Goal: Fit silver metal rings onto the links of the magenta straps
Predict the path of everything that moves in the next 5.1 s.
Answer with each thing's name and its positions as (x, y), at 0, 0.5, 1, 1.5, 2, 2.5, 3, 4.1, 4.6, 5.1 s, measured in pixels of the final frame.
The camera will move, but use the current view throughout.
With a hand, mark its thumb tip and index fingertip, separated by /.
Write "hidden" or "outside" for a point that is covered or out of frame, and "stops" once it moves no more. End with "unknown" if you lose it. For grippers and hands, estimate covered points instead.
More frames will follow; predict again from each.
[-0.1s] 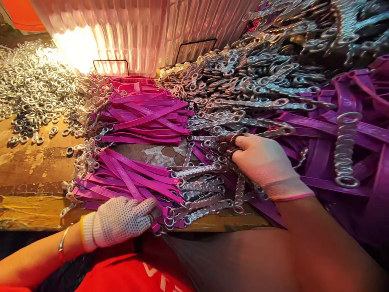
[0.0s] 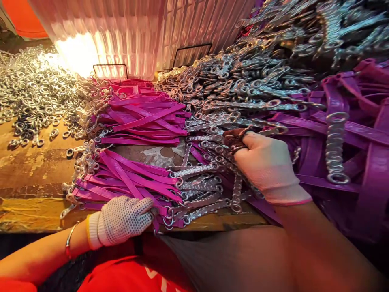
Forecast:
magenta strap with metal link: (129, 185) (161, 177) (147, 171) (147, 170) hidden hidden hidden hidden hidden hidden
magenta strap with metal link: hidden hidden hidden hidden hidden hidden hidden (134, 133) (132, 153) (131, 150)
left hand: (147, 219)/(156, 214) (151, 178)/(160, 164) (105, 166)/(115, 162) (119, 161)/(131, 162) (148, 171)/(153, 167) (155, 169)/(156, 171) (164, 160)/(161, 155) (169, 149)/(158, 163) (172, 176)/(169, 182) (155, 178)/(156, 183)
right hand: (235, 146)/(225, 141) (177, 181)/(164, 180) (189, 175)/(184, 177) (199, 183)/(182, 185) (187, 174)/(167, 164) (169, 179)/(166, 179) (165, 183)/(161, 182) (185, 166)/(173, 162) (182, 172)/(170, 168) (173, 184)/(169, 180)

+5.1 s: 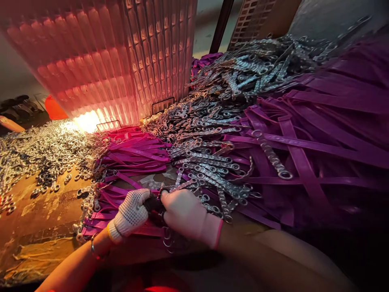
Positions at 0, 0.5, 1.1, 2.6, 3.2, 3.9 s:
magenta strap with metal link: (129, 181) (131, 192) (106, 193) hidden hidden hidden
magenta strap with metal link: hidden hidden hidden (131, 157) (127, 165) (133, 178)
right hand: (169, 206)/(165, 204) (173, 200)/(171, 199) (192, 164)/(185, 161) (175, 196)/(168, 196) (176, 189)/(163, 183) (173, 202)/(165, 198)

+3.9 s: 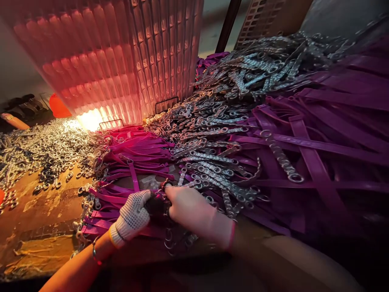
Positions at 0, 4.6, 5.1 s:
left hand: (156, 201)/(160, 205) (126, 165)/(127, 167) (149, 167)/(151, 167)
right hand: (175, 203)/(167, 198) (140, 180)/(137, 170) (150, 177)/(150, 170)

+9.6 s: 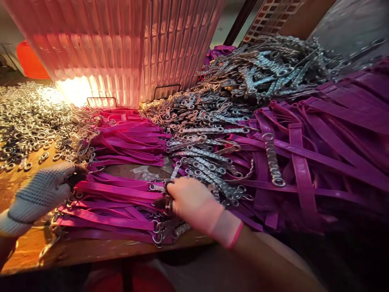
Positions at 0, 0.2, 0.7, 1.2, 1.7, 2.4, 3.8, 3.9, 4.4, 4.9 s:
handful of silver metal rings: hidden hidden (135, 188) (141, 198) (138, 208) (142, 184) hidden hidden hidden hidden
silver metal link: hidden (217, 151) (197, 155) (173, 168) (164, 183) (165, 166) hidden hidden hidden hidden
left hand: (84, 179)/(87, 172) (105, 170)/(107, 170) (134, 164)/(135, 165) (153, 171)/(156, 173) (153, 184)/(156, 194) (146, 166)/(146, 168) (146, 170)/(147, 169) (146, 170)/(148, 169) (138, 168)/(141, 166) (145, 171)/(141, 181)
right hand: (174, 190)/(173, 190) (190, 164)/(189, 163) (184, 159)/(179, 153) (162, 177)/(160, 170) (173, 193)/(158, 188) (168, 171)/(165, 175) (177, 173)/(171, 175) (174, 175)/(167, 175) (172, 183)/(161, 183) (164, 189)/(154, 184)

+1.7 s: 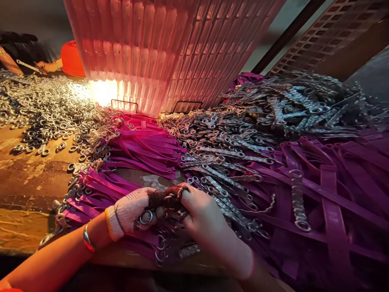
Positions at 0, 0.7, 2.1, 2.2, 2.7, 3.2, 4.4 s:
handful of silver metal rings: (146, 217) (154, 192) hidden hidden hidden hidden hidden
silver metal link: (176, 196) (179, 179) hidden hidden hidden hidden hidden
left hand: (166, 196)/(167, 206) (160, 175)/(161, 177) (157, 179)/(157, 178) (156, 179)/(158, 178) (149, 175)/(152, 173) (160, 180)/(153, 189) (165, 198)/(156, 204)
right hand: (184, 209)/(169, 200) (181, 185)/(177, 188) (189, 189)/(182, 189) (186, 190)/(178, 188) (183, 198)/(171, 195) (175, 202)/(164, 195) (168, 208)/(166, 207)

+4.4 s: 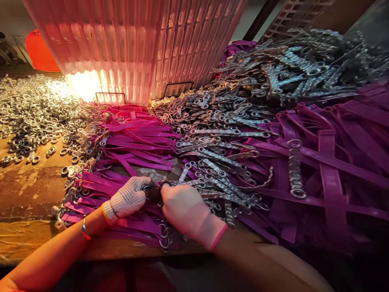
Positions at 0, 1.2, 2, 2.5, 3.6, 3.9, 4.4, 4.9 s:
handful of silver metal rings: hidden (152, 191) (144, 202) (161, 178) hidden hidden hidden hidden
left hand: (162, 190)/(155, 197) (155, 166)/(156, 166) (161, 179)/(160, 184) (182, 157)/(172, 161) (157, 170)/(150, 178) (155, 181)/(151, 186) (161, 186)/(161, 190) (163, 193)/(158, 196)
right hand: (168, 198)/(166, 197) (161, 187)/(151, 174) (173, 190)/(167, 190) (180, 175)/(180, 179) (171, 181)/(164, 179) (165, 187)/(160, 185) (172, 191)/(165, 186) (169, 197)/(165, 198)

